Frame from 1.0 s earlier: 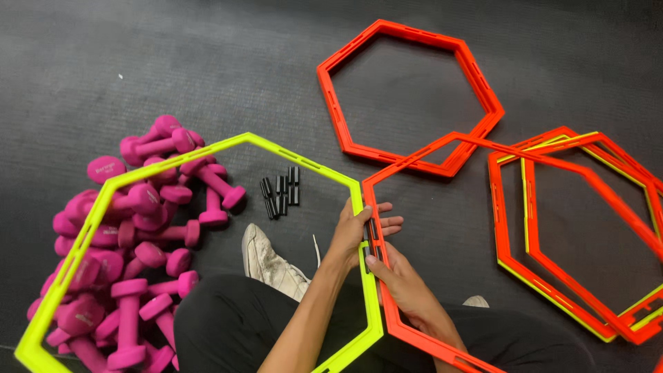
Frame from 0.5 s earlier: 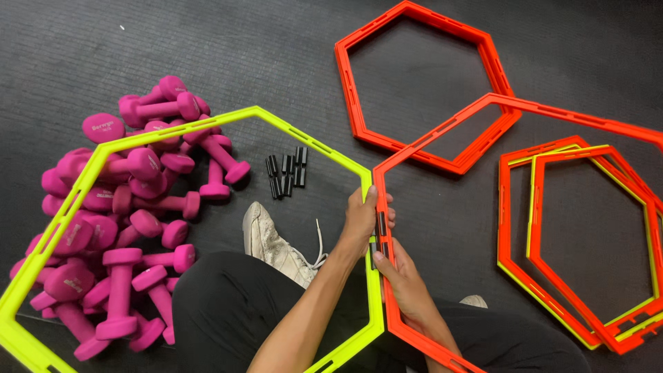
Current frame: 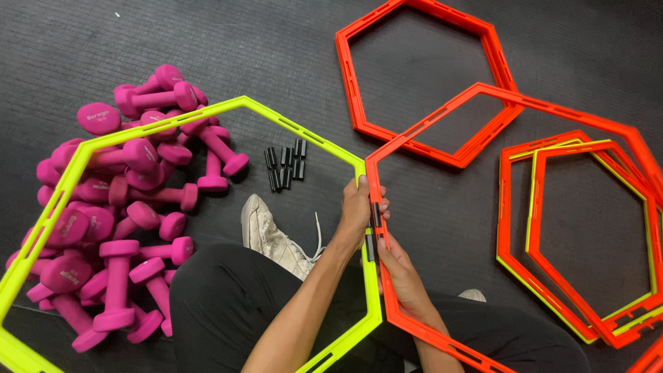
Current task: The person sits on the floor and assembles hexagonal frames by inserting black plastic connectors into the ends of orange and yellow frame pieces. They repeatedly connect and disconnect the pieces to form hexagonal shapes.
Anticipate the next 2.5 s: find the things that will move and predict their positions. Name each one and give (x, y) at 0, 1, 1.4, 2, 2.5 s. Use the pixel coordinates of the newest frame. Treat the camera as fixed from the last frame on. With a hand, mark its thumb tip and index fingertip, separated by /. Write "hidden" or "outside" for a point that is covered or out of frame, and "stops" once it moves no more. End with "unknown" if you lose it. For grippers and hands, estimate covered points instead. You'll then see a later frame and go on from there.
yellow hexagonal frame: (186, 254) (185, 258) (188, 226) (214, 207) (198, 205)
orange hexagonal frame: (528, 233) (508, 210) (502, 218) (484, 192) (475, 187)
left hand: (362, 174)/(374, 184) (346, 160)/(366, 172) (375, 146)/(376, 145) (373, 117)/(376, 121) (368, 128)/(406, 137)
right hand: (378, 240)/(368, 221) (375, 221)/(361, 211) (388, 198)/(374, 190) (347, 306)/(358, 310) (377, 200)/(392, 190)

